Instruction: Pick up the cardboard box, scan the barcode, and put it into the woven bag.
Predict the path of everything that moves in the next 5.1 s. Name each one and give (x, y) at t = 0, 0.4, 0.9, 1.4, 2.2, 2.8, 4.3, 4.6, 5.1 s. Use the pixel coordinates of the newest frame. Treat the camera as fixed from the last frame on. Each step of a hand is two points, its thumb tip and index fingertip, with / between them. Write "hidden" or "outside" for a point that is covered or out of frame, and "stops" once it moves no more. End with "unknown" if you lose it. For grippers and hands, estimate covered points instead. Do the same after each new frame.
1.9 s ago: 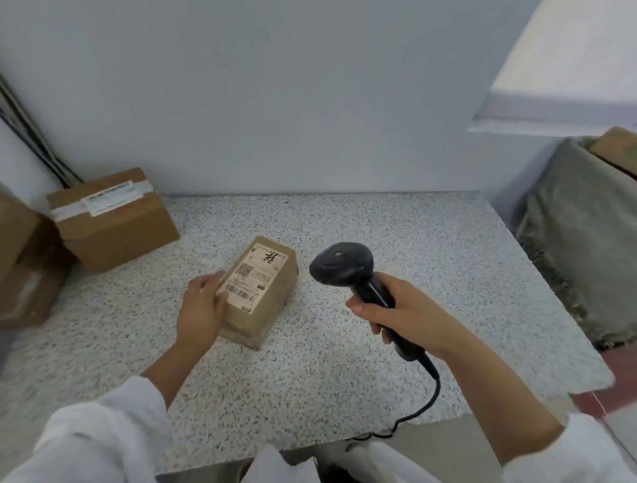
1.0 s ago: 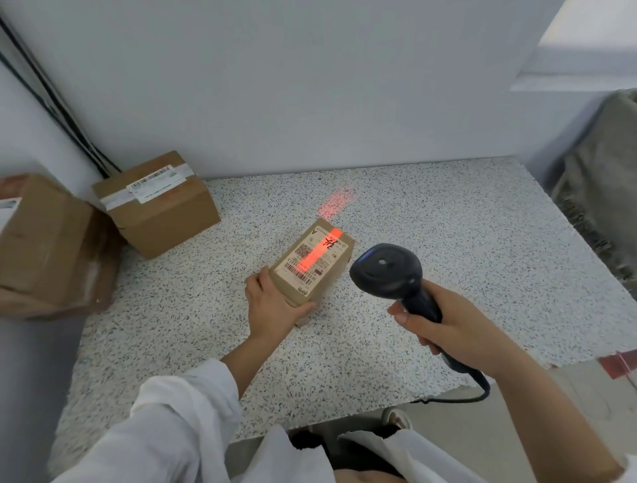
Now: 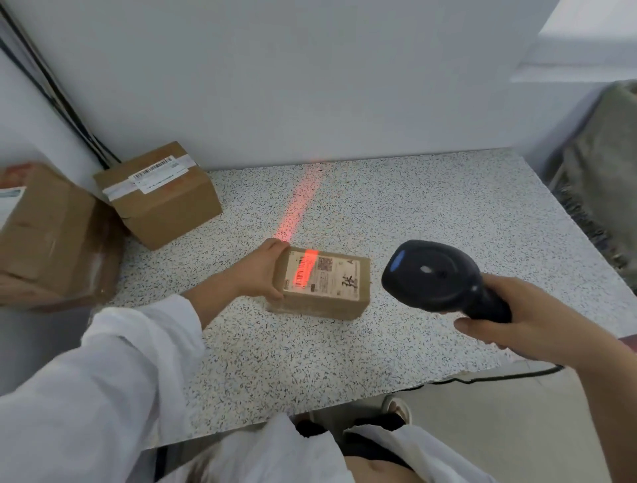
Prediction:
black handheld barcode scanner: (448, 284) (440, 293) (443, 300) (516, 305) outside outside outside outside outside
small cardboard box with handwritten label: (320, 283) (319, 287) (320, 288) (351, 278) outside outside outside stops
left hand: (285, 301)/(287, 242) (280, 300)/(288, 241) (288, 308)/(290, 241) (342, 318)/(310, 250) outside outside outside outside outside
right hand: (448, 322)/(446, 315) (447, 330)/(442, 311) (444, 338)/(442, 323) (509, 344)/(506, 328) outside outside outside outside outside

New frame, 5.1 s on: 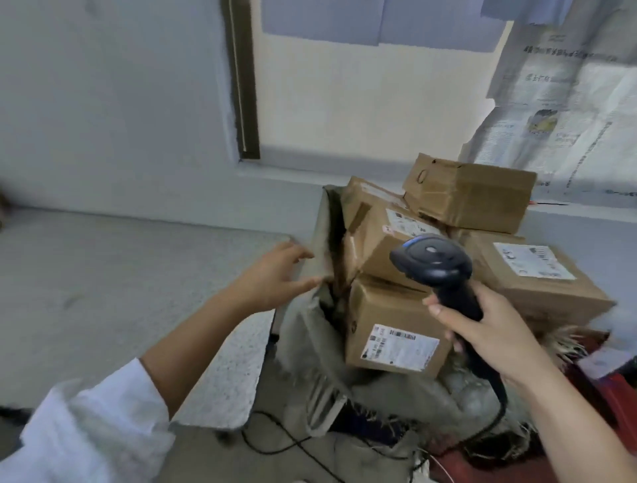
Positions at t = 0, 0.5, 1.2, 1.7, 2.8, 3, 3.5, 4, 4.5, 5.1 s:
black handheld barcode scanner: (446, 281) (87, 305) outside outside outside outside outside outside outside outside
cardboard box with white tape: outside outside outside outside outside outside outside outside (8, 267) (11, 268)
left hand: (321, 277)/(315, 254) outside outside outside outside outside outside outside outside outside
right hand: (428, 304)/(427, 300) (28, 357)/(99, 330) outside outside outside outside outside outside outside outside

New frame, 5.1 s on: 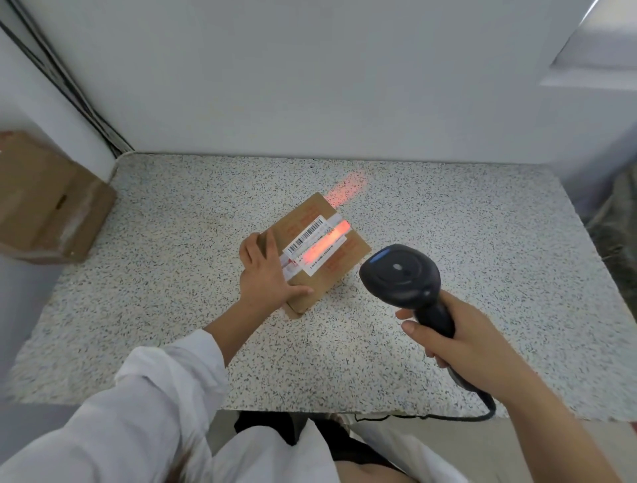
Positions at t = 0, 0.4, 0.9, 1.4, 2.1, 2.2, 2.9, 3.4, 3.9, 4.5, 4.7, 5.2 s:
black handheld barcode scanner: (414, 293) (413, 306) (411, 307) (401, 297) (434, 312) (431, 312) (563, 407) outside hidden hidden hidden hidden
cardboard box with white tape: (313, 253) (312, 254) (312, 254) (310, 255) (322, 267) (321, 267) (406, 265) outside outside hidden hidden outside
left hand: (311, 287)/(266, 228) (311, 288)/(266, 228) (312, 288)/(266, 228) (313, 288)/(269, 229) (344, 312)/(301, 236) (343, 309)/(303, 235) (377, 323)/(396, 226) outside outside outside outside outside
right hand: (398, 322)/(400, 313) (401, 338)/(401, 330) (399, 339)/(399, 331) (388, 332)/(390, 315) (413, 343)/(412, 332) (406, 342)/(407, 333) (504, 417)/(506, 407) outside outside unknown

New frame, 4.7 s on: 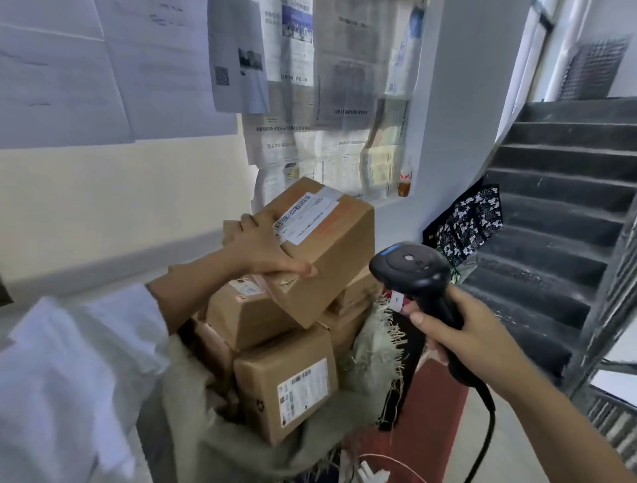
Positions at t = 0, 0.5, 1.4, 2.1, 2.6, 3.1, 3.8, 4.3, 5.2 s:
black handheld barcode scanner: (423, 287) (418, 232) (435, 249) (298, 371) hidden hidden hidden hidden hidden
cardboard box with white tape: (311, 249) (345, 223) (358, 228) (353, 262) hidden hidden hidden hidden hidden
left hand: (319, 272)/(276, 213) (347, 235)/(313, 206) (325, 212)/(316, 215) (107, 469)/(102, 458) unknown
right hand: (407, 315)/(408, 310) (407, 248)/(405, 246) (425, 263)/(421, 263) (296, 408)/(289, 407) unknown

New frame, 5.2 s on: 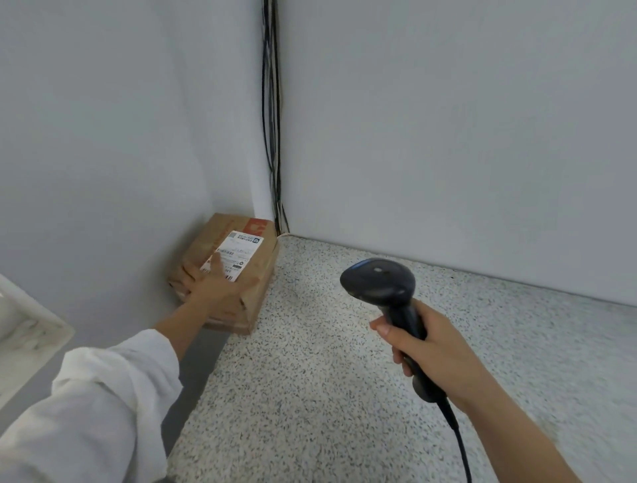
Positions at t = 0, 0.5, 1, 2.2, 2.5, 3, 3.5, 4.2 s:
black handheld barcode scanner: (391, 301) (404, 312) (443, 322) (518, 355) (572, 377) (607, 393) (581, 411) (571, 422)
cardboard box with red print: (229, 261) (243, 262) (299, 277) (381, 367) (426, 379) (426, 375) (397, 374) (402, 375)
left hand: (265, 274)/(213, 246) (262, 290)/(212, 252) (276, 286)/(240, 257) (386, 361)/(357, 328) (423, 368)/(405, 329) (463, 413)/(415, 355) (371, 373)/(358, 344) (442, 438)/(368, 369)
right hand: (372, 322)/(375, 321) (384, 335)/(386, 334) (424, 346)/(422, 343) (501, 376)/(496, 376) (554, 399)/(547, 396) (597, 422)/(583, 413) (588, 452)/(580, 443) (575, 461)/(580, 460)

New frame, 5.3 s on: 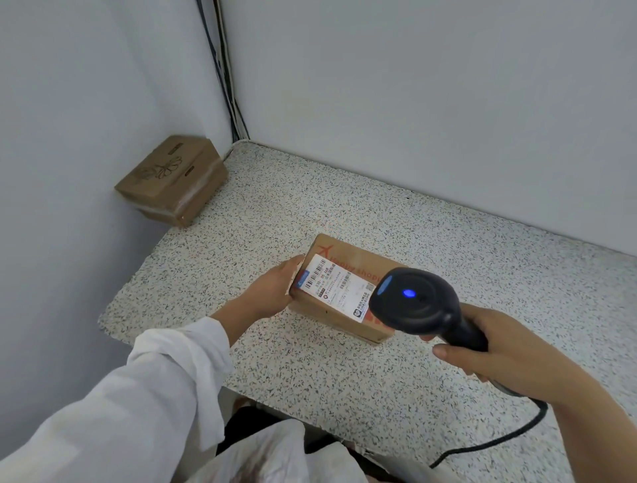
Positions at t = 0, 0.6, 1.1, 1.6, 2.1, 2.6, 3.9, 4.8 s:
black handheld barcode scanner: (428, 311) (437, 315) (427, 318) (460, 449) outside hidden hidden hidden
cardboard box with red print: (344, 289) (349, 288) (347, 286) (347, 294) (585, 461) outside outside outside
left hand: (291, 291)/(302, 251) (300, 318)/(333, 241) (302, 310)/(351, 245) (317, 321)/(349, 249) outside/(532, 365) outside outside outside
right hand: (426, 347)/(428, 338) (433, 352)/(429, 335) (405, 351)/(405, 334) (410, 473)/(418, 455) outside unknown

